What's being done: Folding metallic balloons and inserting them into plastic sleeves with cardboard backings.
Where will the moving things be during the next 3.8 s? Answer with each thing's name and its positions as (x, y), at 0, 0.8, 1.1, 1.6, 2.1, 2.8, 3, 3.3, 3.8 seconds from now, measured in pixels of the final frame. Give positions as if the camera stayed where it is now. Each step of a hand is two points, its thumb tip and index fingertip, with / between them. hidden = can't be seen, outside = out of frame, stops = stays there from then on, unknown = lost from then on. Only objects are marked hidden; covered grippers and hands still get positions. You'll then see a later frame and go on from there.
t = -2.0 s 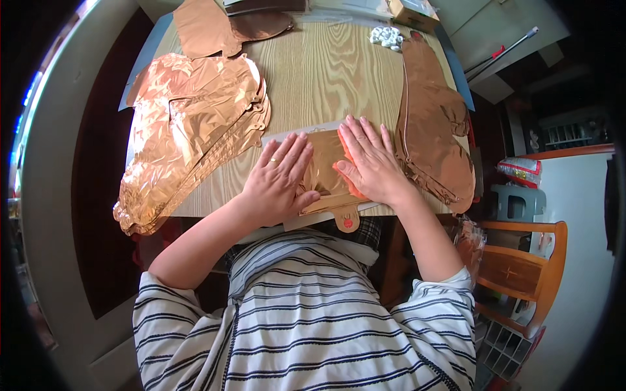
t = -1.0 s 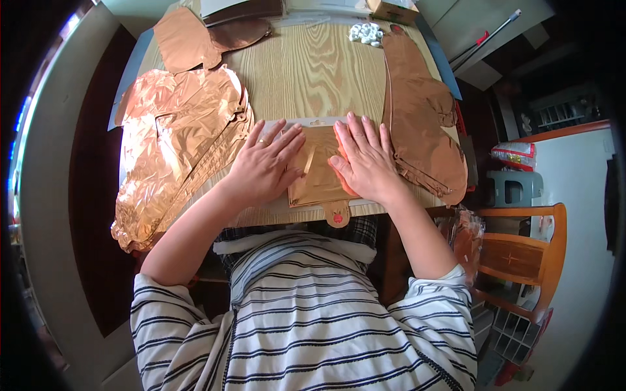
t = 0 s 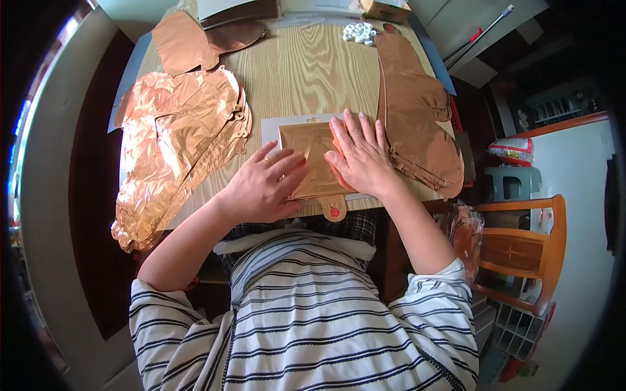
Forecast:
folded copper foil balloon: (317, 161) (315, 160) (318, 157) (318, 158) (321, 149) (321, 153) (322, 147) (321, 151) (315, 159)
small white ribbon roll: hidden hidden hidden (367, 48) (366, 220) hidden hidden hidden hidden
left hand: (297, 200)/(305, 166) (286, 194)/(299, 168) (285, 191)/(296, 168) (289, 182)/(297, 170) (284, 171)/(292, 157) (281, 156)/(290, 145) (278, 151)/(289, 141) (280, 165)/(293, 155) (283, 199)/(295, 166)
right hand: (329, 154)/(337, 117) (328, 158)/(337, 121) (349, 110)/(350, 95) (370, 51)/(372, 51) (373, 215)/(377, 212) (342, 208)/(342, 203) (335, 166)/(338, 159) (341, 154)/(358, 140) (340, 152)/(342, 123)

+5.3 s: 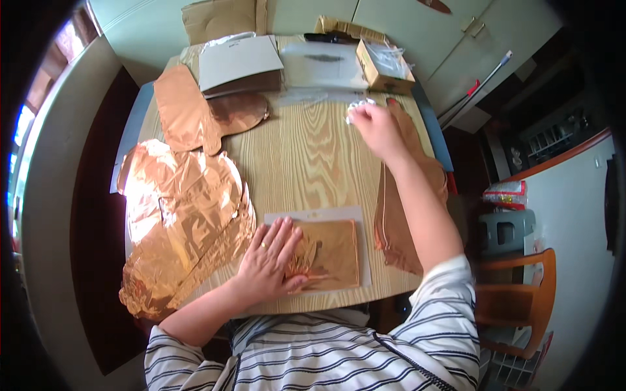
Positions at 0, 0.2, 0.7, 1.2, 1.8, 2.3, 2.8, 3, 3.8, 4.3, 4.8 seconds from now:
folded copper foil balloon: (317, 255) (317, 255) (317, 255) (317, 255) (320, 270) (321, 280) (323, 287) (327, 292) (322, 288) (316, 284) (312, 285)
white cardboard backing card: (315, 251) (315, 251) (315, 251) (315, 251) (318, 269) (318, 279) (319, 288) (324, 293) (321, 288) (316, 284) (313, 286)
clear plastic sleeve with warning text: hidden (328, 67) (323, 64) (308, 148) (305, 194) (306, 200) (304, 205) (305, 208) (303, 220) (299, 230) (299, 229)
left hand: (306, 278)/(298, 229) (309, 279)/(300, 232) (310, 280)/(298, 231) (288, 161)/(305, 142) (267, 182)/(280, 169) (274, 214)/(288, 202) (274, 224)/(288, 213) (280, 228)/(287, 221) (280, 250)/(284, 247) (292, 263)/(294, 257) (307, 273)/(315, 262)
right hand: (352, 116)/(354, 116) (341, 72)/(352, 71) (345, 56)/(347, 57) (312, 150)/(323, 149) (320, 245)/(321, 225) (353, 321)/(348, 316) (338, 308)/(329, 301) (339, 315)/(338, 307) (333, 311)/(336, 305) (323, 309)/(321, 300) (321, 311)/(318, 297)

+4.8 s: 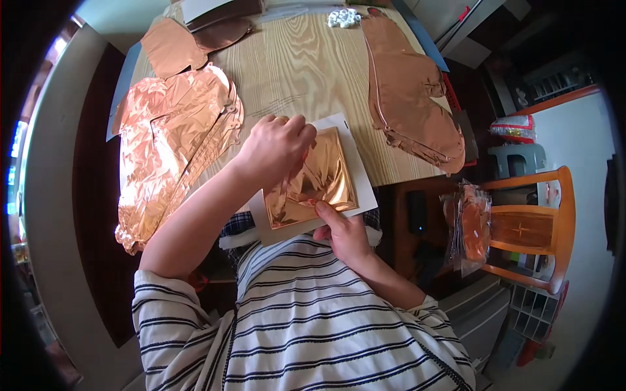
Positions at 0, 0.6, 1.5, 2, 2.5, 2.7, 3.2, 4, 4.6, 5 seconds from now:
folded copper foil balloon: (309, 178) (312, 178) (321, 249) (319, 223) (317, 235) (318, 239) (319, 231) (309, 224) (309, 190) (307, 179)
white cardboard backing card: (310, 178) (309, 178) (311, 242) (312, 225) (309, 232) (310, 235) (313, 226) (302, 218) (304, 191) (303, 179)
clear plastic sleeve with warning text: (284, 109) (296, 105) (308, 197) (306, 189) (308, 204) (309, 208) (312, 204) (301, 214) (303, 189) (302, 179)
left hand: (300, 158)/(306, 141) (263, 140)/(251, 117) (269, 222)/(283, 217) (260, 215)/(276, 217) (260, 223)/(273, 213) (254, 224)/(270, 214) (255, 226)/(272, 221) (257, 243)/(257, 219) (278, 244)/(248, 197) (283, 232)/(256, 193)
right hand: (322, 202)/(317, 190) (328, 205)/(320, 197) (373, 201)/(359, 203) (372, 193)/(357, 196) (366, 182)/(350, 188) (370, 186)/(352, 191) (373, 206)/(354, 210) (366, 219)/(355, 227) (348, 232)/(349, 199) (353, 217)/(352, 220)

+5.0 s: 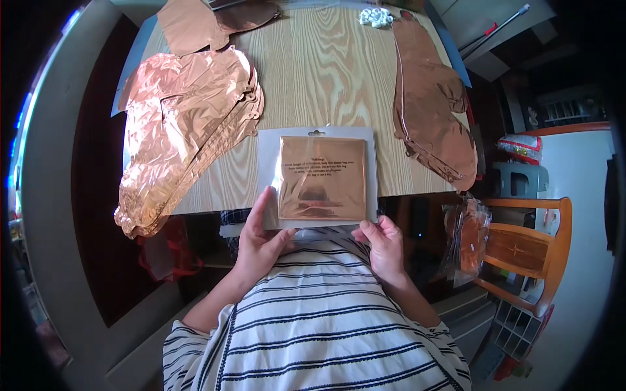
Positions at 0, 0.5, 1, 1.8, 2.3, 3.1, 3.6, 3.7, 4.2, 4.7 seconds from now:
folded copper foil balloon: (322, 179) (322, 172) (323, 171) (323, 178) (319, 181) (324, 176) (328, 175) (328, 174) (324, 166) (322, 159)
white cardboard backing card: (317, 178) (317, 170) (320, 170) (318, 175) (315, 178) (320, 173) (325, 171) (325, 170) (320, 161) (318, 155)
clear plastic sleeve with warning text: (317, 179) (317, 171) (320, 170) (318, 175) (315, 178) (320, 173) (325, 172) (325, 171) (320, 163) (318, 157)
left hand: (293, 231)/(268, 187) (328, 156)/(310, 119) (314, 120)/(302, 99) (316, 123)/(309, 125) (317, 125)/(308, 127) (317, 137)/(322, 120) (308, 149)/(307, 111) (304, 166)/(305, 127) (309, 213)/(314, 171) (303, 207)/(315, 172)
right hand: (363, 222)/(361, 225) (345, 213)/(333, 210) (347, 212)/(333, 211) (344, 222)/(334, 219) (343, 224)/(332, 222) (346, 217)/(336, 213) (346, 216)/(337, 210) (345, 214)/(336, 209) (348, 206)/(332, 206) (352, 198)/(336, 205)

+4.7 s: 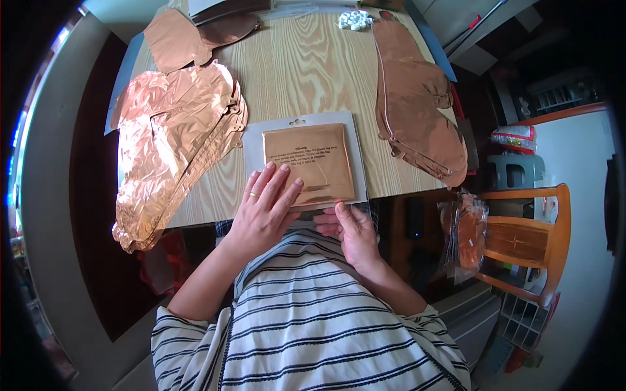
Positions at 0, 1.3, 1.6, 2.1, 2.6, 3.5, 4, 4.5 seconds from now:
folded copper foil balloon: (308, 166) (309, 145) stops
white cardboard backing card: (304, 162) (306, 142) stops
clear plastic sleeve with warning text: (304, 164) (306, 144) stops
thin clear plastic straw: hidden (314, 33) (349, 95) (346, 206) (359, 176) (357, 148) stops
left hand: (293, 215)/(301, 179) (297, 197)/(298, 161) (294, 199)/(294, 161) (311, 188)/(316, 179) (317, 190)/(320, 182) (312, 187)/(315, 177) (310, 192)/(313, 182) (310, 192)/(313, 182)
right hand: (340, 202)/(326, 211) (315, 28)/(323, 28) (348, 91)/(353, 89) (360, 215)/(361, 208) (358, 190)/(368, 175) (364, 185)/(367, 174) (368, 203)/(373, 198) (368, 197)/(372, 192)

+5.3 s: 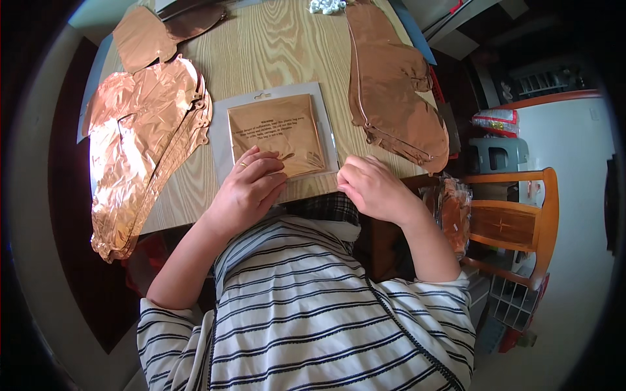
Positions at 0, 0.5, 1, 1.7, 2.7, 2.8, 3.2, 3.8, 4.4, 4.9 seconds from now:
folded copper foil balloon: (276, 137) (277, 139) (266, 144) (250, 161) (263, 145) stops
white cardboard backing card: (274, 134) (275, 136) (263, 142) (251, 158) (261, 140) stops
clear plastic sleeve with warning text: (274, 136) (275, 138) (263, 143) (248, 160) (257, 143) (259, 142) (259, 142) (259, 142) (263, 141) (266, 141)
thin clear plastic straw: (331, 138) (333, 138) (319, 145) (294, 203) (315, 172) (316, 162) (314, 162) (319, 145) (325, 145) (325, 145)
thin adhesive liner strip: hidden (294, 217) (262, 216) (226, 217) hidden hidden hidden hidden hidden hidden
left hand: (281, 187)/(285, 177) (281, 189)/(287, 175) (247, 220)/(248, 208) (224, 234)/(229, 228) (182, 268)/(170, 260) (176, 265)/(163, 256) (204, 255)/(200, 244) (268, 178)/(261, 127) (313, 189)/(322, 144) (312, 191)/(323, 148)
right hand: (342, 188)/(348, 184) (313, 254)/(320, 250) (324, 196)/(330, 189) (281, 158)/(285, 142) (309, 211)/(310, 145) (312, 205)/(311, 145) (314, 208)/(316, 146) (325, 197)/(325, 195) (326, 196)/(327, 191) (328, 201)/(327, 197)

